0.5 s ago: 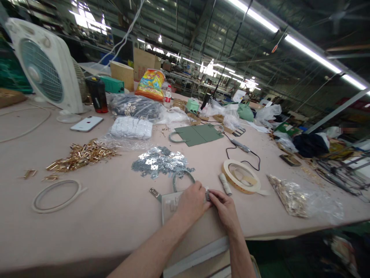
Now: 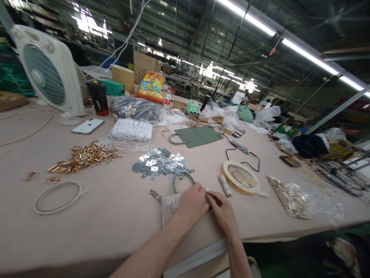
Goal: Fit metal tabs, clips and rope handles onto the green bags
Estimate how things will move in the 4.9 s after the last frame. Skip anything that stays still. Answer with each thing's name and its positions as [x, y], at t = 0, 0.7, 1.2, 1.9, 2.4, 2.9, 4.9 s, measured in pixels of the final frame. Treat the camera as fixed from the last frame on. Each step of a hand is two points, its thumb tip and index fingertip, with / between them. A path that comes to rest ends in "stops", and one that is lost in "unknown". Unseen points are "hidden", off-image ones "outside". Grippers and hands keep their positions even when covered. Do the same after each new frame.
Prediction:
grey wrapped pressing tool: [225, 185] [225, 185] [229, 183] [225, 201] [221, 200] [214, 198] hidden
left hand: [207, 203]/[205, 196] [209, 209]/[208, 207] [210, 208]/[209, 206] [209, 207]/[208, 205] [208, 207]/[207, 205] [207, 206]/[206, 202] unknown
right hand: [208, 196]/[205, 193] [218, 191]/[217, 187] [227, 181]/[228, 177] [242, 190]/[232, 197] [237, 190]/[228, 197] [219, 182]/[214, 193] unknown

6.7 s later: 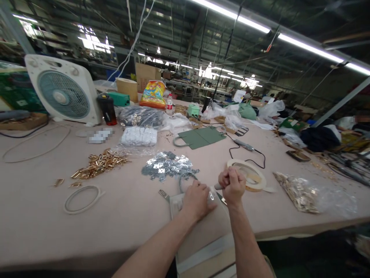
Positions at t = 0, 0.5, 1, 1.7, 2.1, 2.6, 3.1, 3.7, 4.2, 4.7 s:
grey wrapped pressing tool: [224, 184] [217, 192] [229, 211] [224, 211] [216, 204] [207, 203] [203, 199] [201, 196] [199, 190] [201, 195]
left hand: [217, 207]/[211, 195] [217, 205]/[210, 195] [208, 206]/[209, 189] [198, 205]/[200, 200] [195, 206]/[198, 201] [195, 204]/[198, 200] [194, 204]/[196, 201] [194, 205]/[195, 196] stops
right hand: [226, 170]/[223, 180] [223, 174]/[223, 187] [244, 197]/[239, 206] [230, 197]/[226, 207] [228, 190]/[222, 199] [221, 192]/[215, 201] [216, 189]/[210, 197] [207, 183]/[203, 195] [199, 169]/[199, 180] [210, 179]/[208, 192]

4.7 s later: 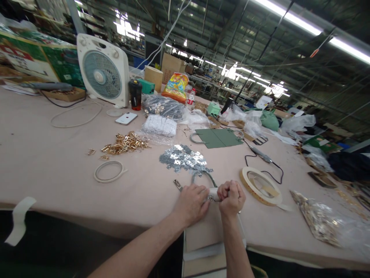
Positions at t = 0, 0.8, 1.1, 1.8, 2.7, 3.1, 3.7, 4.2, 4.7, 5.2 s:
grey wrapped pressing tool: [220, 194] [217, 195] [216, 194] [213, 199] [210, 191] [213, 191] [218, 193] [228, 211] [227, 213] [227, 214]
left hand: [210, 203]/[211, 195] [212, 209]/[210, 196] [212, 209]/[210, 196] [212, 210]/[209, 196] [211, 211]/[208, 196] [210, 210]/[207, 196] [211, 211]/[207, 198] [213, 213]/[210, 193] [188, 195]/[190, 182] [192, 210]/[197, 197]
right hand: [233, 181]/[228, 192] [224, 178]/[223, 191] [227, 180]/[225, 192] [221, 191]/[217, 204] [216, 173]/[215, 185] unknown

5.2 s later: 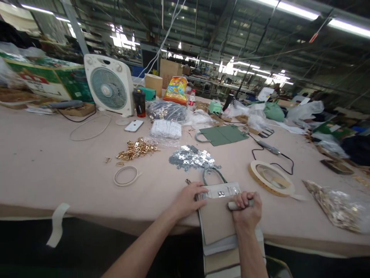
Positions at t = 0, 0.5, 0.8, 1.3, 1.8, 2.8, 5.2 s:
grey wrapped pressing tool: [239, 205] [240, 203] [240, 203] [239, 203] [239, 203] [220, 201] [213, 192]
left hand: [206, 204]/[209, 192] [207, 201]/[210, 193] [208, 204]/[209, 194] [208, 206]/[210, 194] [208, 197]/[209, 194] [202, 198]/[206, 187] [196, 194]/[206, 189]
right hand: [256, 191]/[250, 199] [255, 191]/[249, 198] [254, 190]/[249, 198] [253, 190]/[248, 198] [253, 190]/[248, 197] [236, 190]/[227, 199] [215, 181]/[215, 193]

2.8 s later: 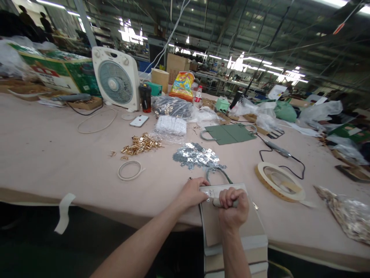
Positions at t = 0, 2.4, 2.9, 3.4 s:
beige-backed bag panel with green handle: [228, 227] [228, 227] [233, 220] [233, 224]
grey wrapped pressing tool: [225, 203] [218, 193] [239, 205] [273, 190]
left hand: [205, 198]/[210, 187] [200, 194]/[210, 189] [207, 189]/[212, 187] [205, 191]/[211, 188]
right hand: [243, 194]/[233, 202] [221, 182]/[220, 195] [250, 192]/[242, 203] [268, 182]/[268, 185]

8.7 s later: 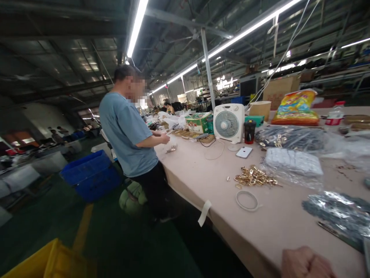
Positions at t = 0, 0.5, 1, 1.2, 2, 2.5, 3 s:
strip of masking tape: [205, 212] [207, 207] [205, 214] [200, 216] [303, 251] [330, 259] [322, 259]

